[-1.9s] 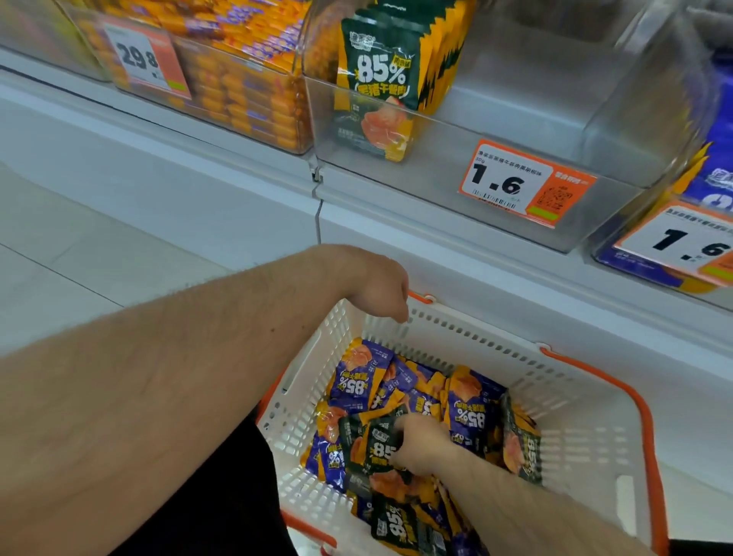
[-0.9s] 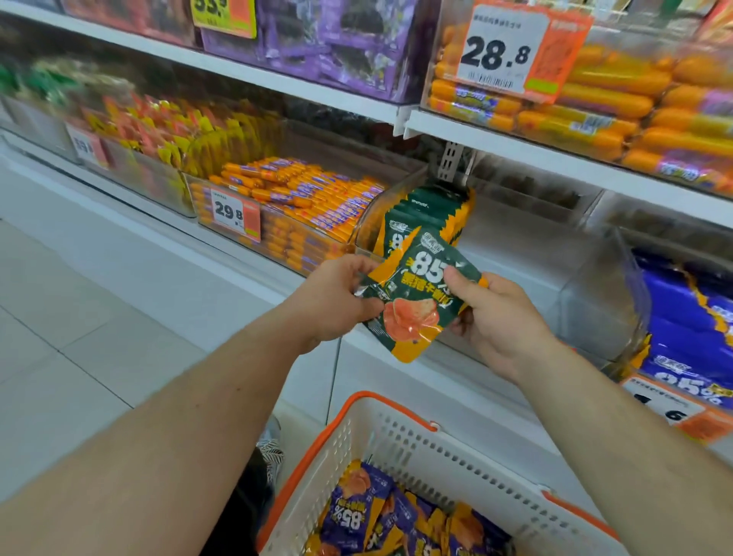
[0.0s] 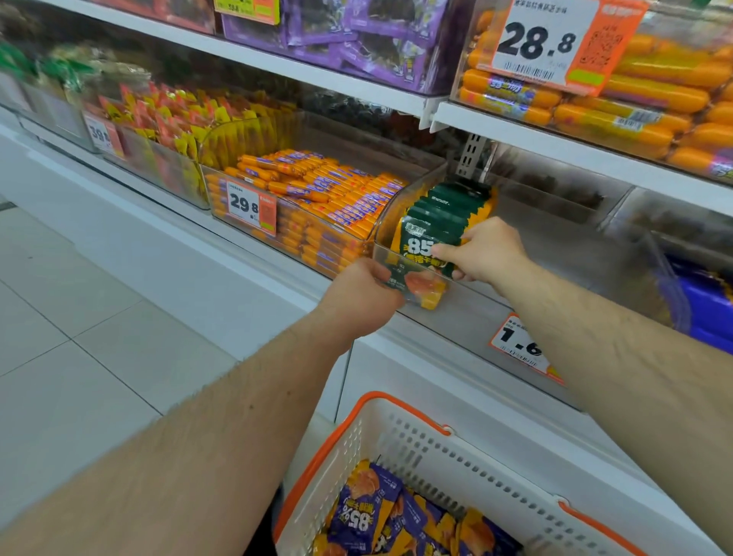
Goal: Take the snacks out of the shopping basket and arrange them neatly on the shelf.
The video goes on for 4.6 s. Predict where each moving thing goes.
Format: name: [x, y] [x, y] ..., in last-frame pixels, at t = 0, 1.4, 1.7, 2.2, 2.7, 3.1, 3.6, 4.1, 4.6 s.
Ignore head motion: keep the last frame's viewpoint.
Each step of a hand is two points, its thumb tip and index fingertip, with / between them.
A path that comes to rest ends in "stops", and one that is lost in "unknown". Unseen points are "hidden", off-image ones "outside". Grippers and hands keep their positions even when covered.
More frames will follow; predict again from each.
green 85% snack packet: hidden outside outside [432, 401] [458, 304] [456, 238] [420, 279] stops
left hand: [399, 292]/[391, 273] [435, 457]/[425, 440] [437, 447]/[430, 427] [425, 377]/[414, 350] [431, 290]/[426, 287] [406, 286]/[404, 284] [423, 302]/[418, 307] [427, 407]/[423, 393] [426, 448]/[409, 441]
right hand: [430, 244]/[449, 254] outside outside [466, 380]/[479, 382] [495, 287]/[492, 306] [488, 223]/[492, 243] [447, 267]/[468, 270] [445, 356]/[441, 368] outside

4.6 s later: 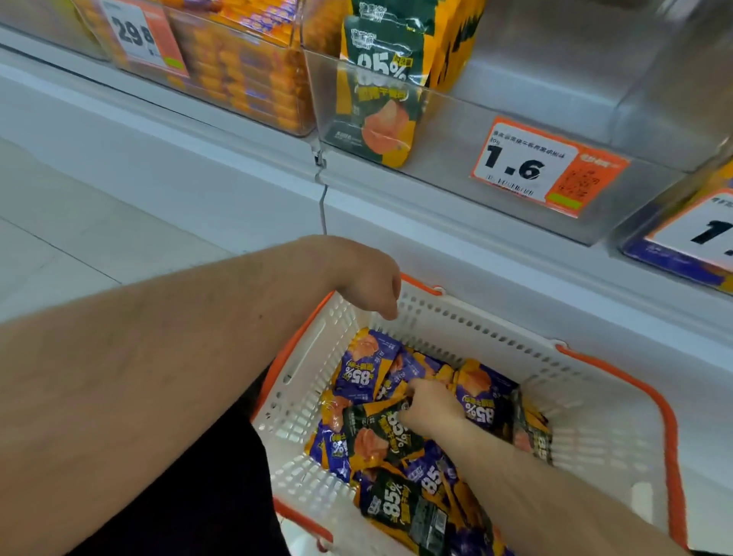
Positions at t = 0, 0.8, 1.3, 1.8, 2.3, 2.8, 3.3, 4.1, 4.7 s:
green 85% snack packet: [381, 433] [398, 383] [422, 246] outside [373, 69] [375, 87] stops
green 85% snack packet: [531, 431] [531, 431] [531, 431] [531, 431] [531, 431] [531, 431] [520, 423] [467, 329] [429, 252]
left hand: [401, 307]/[386, 303] [395, 311]/[391, 289] [419, 244]/[426, 233] [368, 90]/[332, 72] [393, 136]/[383, 118] [445, 268]/[444, 255] [447, 342]/[445, 329] [410, 333]/[448, 263] [430, 223]/[417, 210]
right hand: [399, 414]/[408, 403] [405, 337]/[408, 350] [451, 192]/[461, 192] outside [386, 62]/[414, 75] [494, 190]/[485, 200] [497, 436]/[518, 442] [506, 305]/[517, 297] [483, 271]/[473, 302]

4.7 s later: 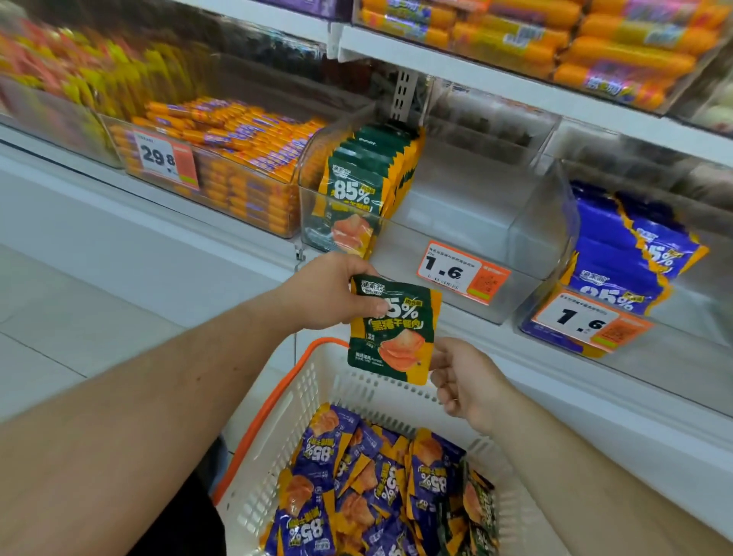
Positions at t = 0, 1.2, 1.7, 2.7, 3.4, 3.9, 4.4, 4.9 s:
green 85% snack packet: [393, 328] [395, 144] [353, 204] [347, 209] stops
green 85% snack packet: outside outside outside outside outside [413, 419] [399, 284] [392, 151]
left hand: [391, 307]/[382, 298] [364, 213]/[332, 186] [372, 260]/[357, 229] [389, 399]/[384, 375] [384, 389]/[379, 366] [402, 382]/[393, 366] [383, 288]/[396, 278] [336, 212]/[339, 215]
right hand: [429, 343]/[424, 368] [431, 128]/[427, 158] [382, 187]/[382, 202] [375, 554]/[374, 547] [396, 523]/[392, 521] [436, 384]/[431, 372] [420, 286]/[427, 288] [412, 144]/[415, 170]

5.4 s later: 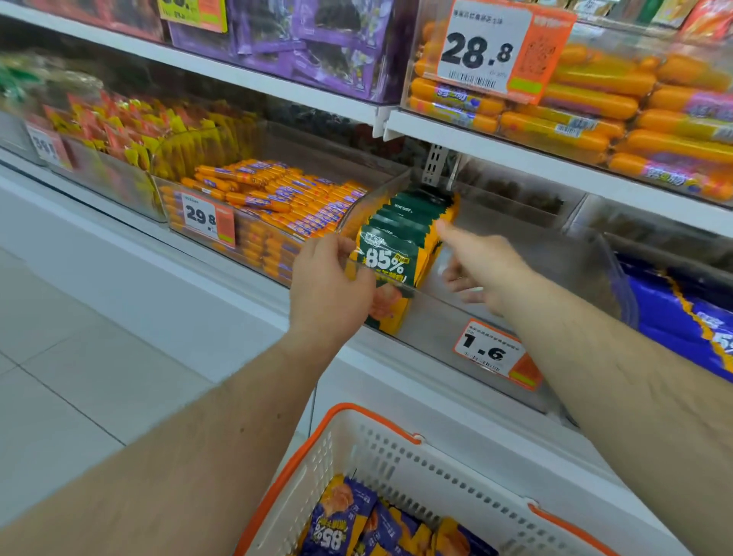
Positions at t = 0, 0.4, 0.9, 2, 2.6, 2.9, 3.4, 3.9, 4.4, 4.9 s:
green 85% snack packet: outside outside outside outside outside outside [475, 546] [452, 494] [456, 275] [380, 278]
left hand: [362, 264]/[354, 244] [364, 243]/[329, 211] [358, 252]/[333, 218] [466, 355]/[466, 339] outside outside [426, 536]/[437, 492] [410, 446]/[409, 435] [383, 318]/[366, 274] [393, 350]/[382, 321]
right hand: [432, 226]/[437, 264] [443, 201]/[396, 236] [471, 213]/[439, 226] [529, 228]/[502, 268] outside outside [464, 474]/[484, 487] [463, 405]/[452, 430] [470, 264]/[472, 287] [397, 251]/[415, 263]

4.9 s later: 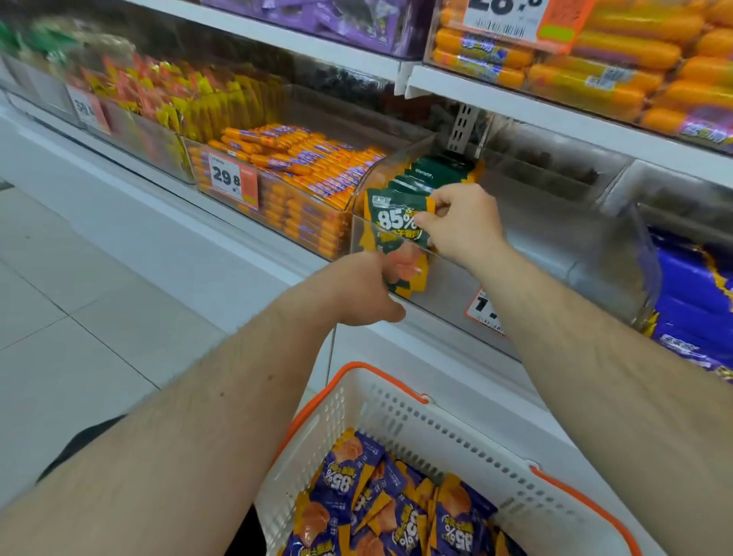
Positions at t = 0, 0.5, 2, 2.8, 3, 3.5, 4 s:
green 85% snack packet: [506, 545] [506, 545] [448, 446] [465, 263] [461, 185] [399, 234] [392, 246]
left hand: [404, 308]/[395, 282] [428, 360]/[424, 325] [449, 459]/[451, 426] [396, 281]/[381, 253] [397, 292]/[393, 265] [412, 313]/[405, 283] [428, 349]/[424, 320]
right hand: [414, 214]/[431, 226] [443, 226]/[448, 234] [472, 447]/[484, 446] [509, 262]/[503, 301] [505, 181]/[484, 206] [430, 212]/[455, 246] [431, 230]/[439, 251]

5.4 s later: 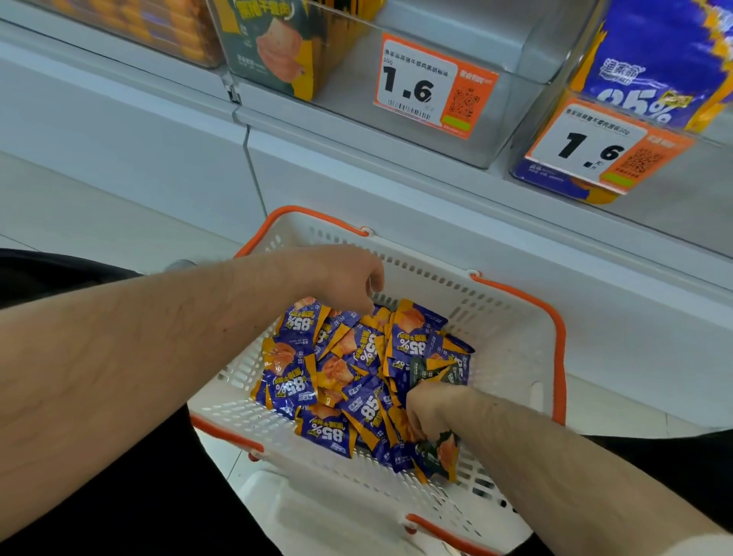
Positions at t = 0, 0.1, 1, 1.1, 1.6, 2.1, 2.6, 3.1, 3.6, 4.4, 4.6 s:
green 85% snack packet: hidden [432, 441] [325, 179] [304, 173] [261, 71] outside outside [261, 12] stops
green 85% snack packet: hidden hidden [412, 389] [412, 389] [412, 389] [412, 389] [412, 389] [412, 389] [412, 389] [364, 323] [317, 284]
left hand: [376, 305]/[382, 287] [376, 304]/[381, 286] [277, 182]/[284, 169] [258, 145]/[270, 139] [232, 9]/outside [223, 20]/outside [279, 102]/[275, 75] [316, 169]/[321, 142] [370, 272]/[379, 256] [335, 296]/[311, 254] [317, 288]/[301, 265]

